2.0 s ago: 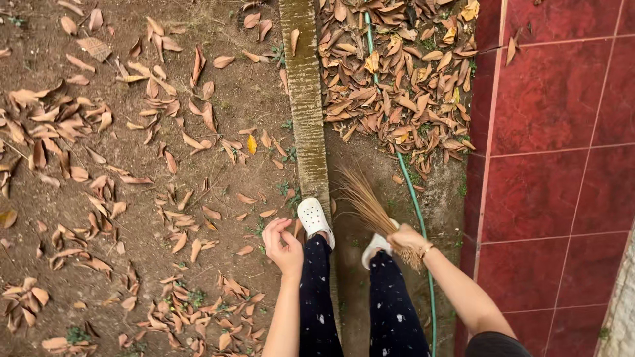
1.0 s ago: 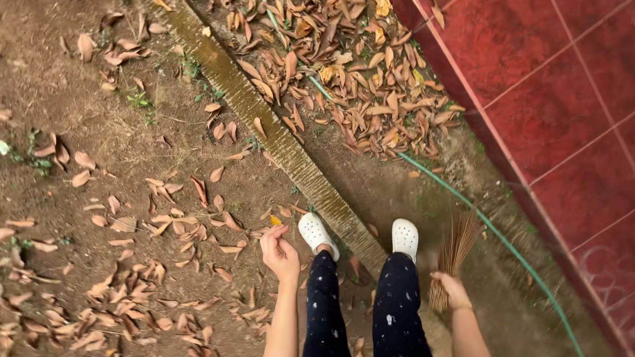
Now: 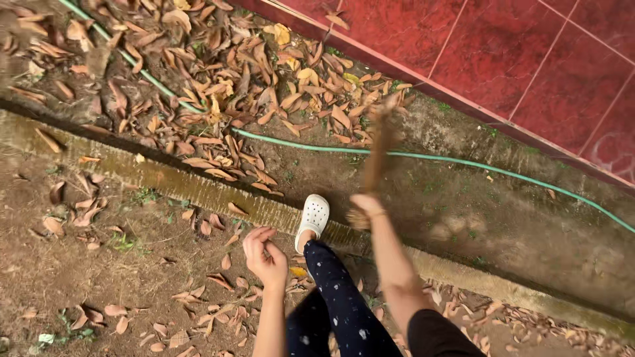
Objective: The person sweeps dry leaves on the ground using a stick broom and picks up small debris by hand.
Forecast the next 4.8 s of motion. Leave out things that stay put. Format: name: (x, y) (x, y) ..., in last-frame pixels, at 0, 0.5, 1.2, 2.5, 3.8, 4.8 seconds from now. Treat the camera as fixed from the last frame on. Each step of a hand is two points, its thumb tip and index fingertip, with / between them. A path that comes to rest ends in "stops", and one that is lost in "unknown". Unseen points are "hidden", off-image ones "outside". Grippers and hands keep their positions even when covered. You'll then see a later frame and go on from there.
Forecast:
stick broom: (375, 164) (420, 187) (377, 176) (381, 135) outside outside
left hand: (265, 240)/(272, 232) (253, 211)/(261, 203) (197, 165)/(207, 159) (240, 111)/(247, 102) (184, 140)/(185, 130) (177, 116)/(170, 107)
right hand: (352, 195)/(353, 199) (397, 227)/(396, 229) (346, 221)/(347, 223) (366, 182)/(368, 181) (239, 23)/(258, 14) (206, 17)/(203, 9)

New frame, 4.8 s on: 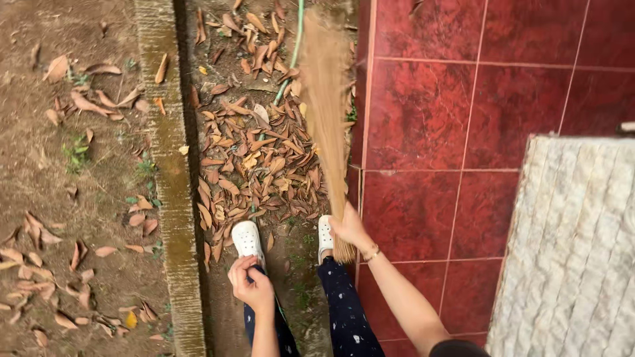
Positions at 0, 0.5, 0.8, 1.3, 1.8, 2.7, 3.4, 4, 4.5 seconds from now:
stick broom: (329, 134) (283, 241) (322, 136) (240, 242) (257, 286) (247, 129) (313, 148) (327, 109) (331, 156)
pile of dry leaves: (263, 159) (263, 159) (270, 149) (257, 154) (233, 169) (241, 152) (260, 126) (269, 110) (293, 97)
left hand: (249, 265)/(254, 259) (218, 325)/(218, 315) (219, 343)/(218, 334) outside/(213, 351) (222, 354)/(218, 347) (218, 341)/(217, 334) (219, 322)/(219, 316) (207, 306)/(210, 301) (206, 290)/(211, 284)
right hand: (331, 219)/(336, 209) (316, 255)/(318, 250) (344, 214)/(344, 207) (278, 257)/(282, 254) (291, 295)/(296, 291) (276, 172)/(277, 171) (348, 200)/(350, 196) (341, 175)/(344, 171) (366, 193)/(378, 188)

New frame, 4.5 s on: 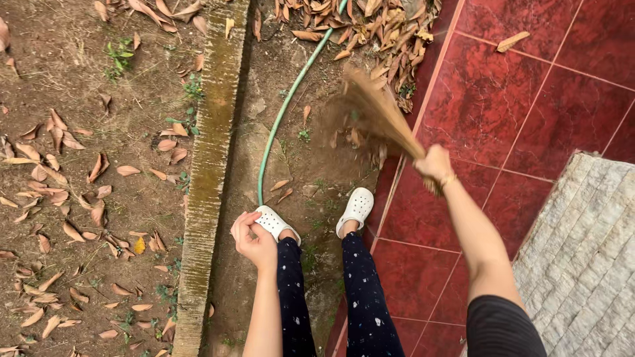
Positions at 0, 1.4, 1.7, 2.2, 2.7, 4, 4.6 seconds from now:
stick broom: (385, 121) (463, 59) (413, 159) (372, 69) outside outside outside
pile of dry leaves: (377, 45) outside outside outside outside outside outside
left hand: (254, 222)/(260, 217) (301, 217)/(306, 212) (302, 206)/(308, 201) (266, 146)/(273, 141) (234, 112)/(241, 106) (256, 58)/(262, 51) (262, 26)/(269, 19)
right hand: (413, 166)/(426, 163) (463, 123)/(472, 121) (433, 178)/(446, 174) (388, 132)/(392, 132) (410, 51)/(413, 55) (354, 58)/(353, 64) (364, 4)/(362, 13)

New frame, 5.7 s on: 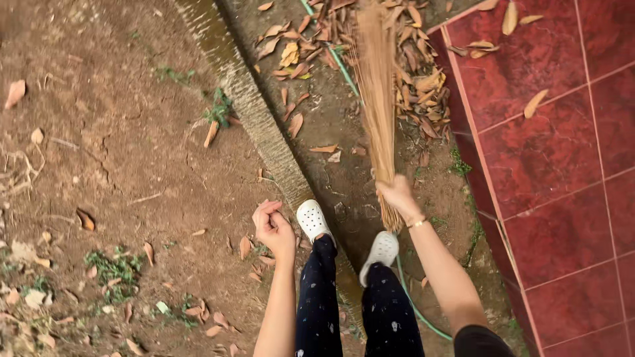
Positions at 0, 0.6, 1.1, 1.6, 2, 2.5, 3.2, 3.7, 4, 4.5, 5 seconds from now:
stick broom: (380, 119) (387, 192) (409, 149) (410, 122) (446, 96) (474, 97) (469, 104) (469, 99) (464, 96) (455, 94) (455, 126)
pile of dry leaves: (367, 60) (460, 55) stops
green weed clump: hidden hidden hidden hidden (476, 204) (449, 180) (456, 176) (454, 175) (456, 175) (461, 190) (437, 96)
left hand: (274, 211)/(281, 207) (355, 200)/(363, 200) (365, 167)/(375, 154) (392, 146)/(413, 130) (460, 102)/(454, 90) (481, 108)/(480, 93) (477, 110)/(476, 99) (477, 115)/(480, 108) (473, 113)/(479, 104) (464, 105)/(465, 95) (464, 131)/(461, 122)
right hand: (377, 186)/(378, 189) (384, 263)/(382, 261) (379, 167)/(378, 171) (406, 156)/(395, 146) (441, 178)/(442, 182) (444, 172)/(442, 177) (444, 170)/(446, 174) (444, 171)/(445, 174) (446, 172)/(446, 175) (442, 185)/(443, 187) (421, 132)/(425, 130)

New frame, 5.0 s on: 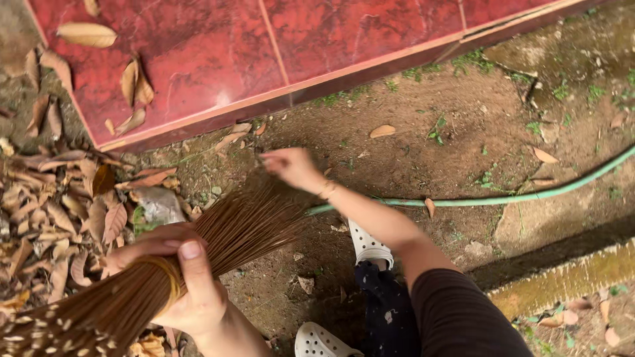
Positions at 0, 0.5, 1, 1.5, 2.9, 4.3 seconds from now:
stick broom: (164, 273) (241, 182) (237, 162) (251, 150) (181, 303) (156, 331)
green weed sprig: (437, 130) (441, 123) hidden hidden (255, 165) (255, 165)
left hand: (189, 234)/(163, 243) (278, 156)/(255, 159) (246, 143)/(232, 142) (273, 127)/(247, 127) (202, 265)/(174, 279) (184, 288)/(157, 298)
right hand: (274, 164)/(271, 155) (431, 123)/(442, 127) (439, 123)/(449, 122) (448, 118)/(450, 121) (339, 133)/(334, 138) (315, 160)/(311, 156)

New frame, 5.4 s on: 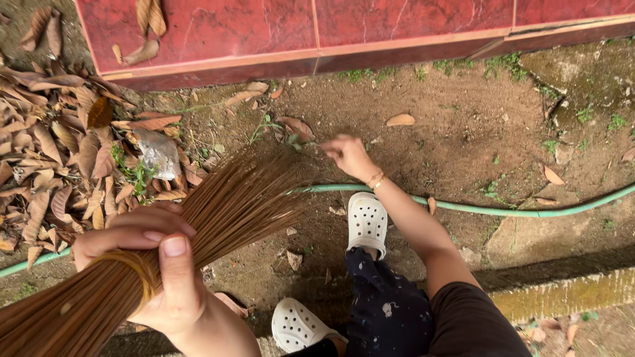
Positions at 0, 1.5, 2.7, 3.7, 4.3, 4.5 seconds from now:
stick broom: (149, 266) outside outside (347, 209) (337, 185) (75, 231)
pile of dry leaves: (69, 159) (69, 159) (69, 159) (69, 159) (69, 159) (31, 177)
left hand: (178, 232)/(146, 240) outside outside outside outside outside
right hand: (329, 155)/(324, 147) outside outside (346, 297)/(359, 290) (320, 258)/(334, 258) (145, 341)/(154, 308)

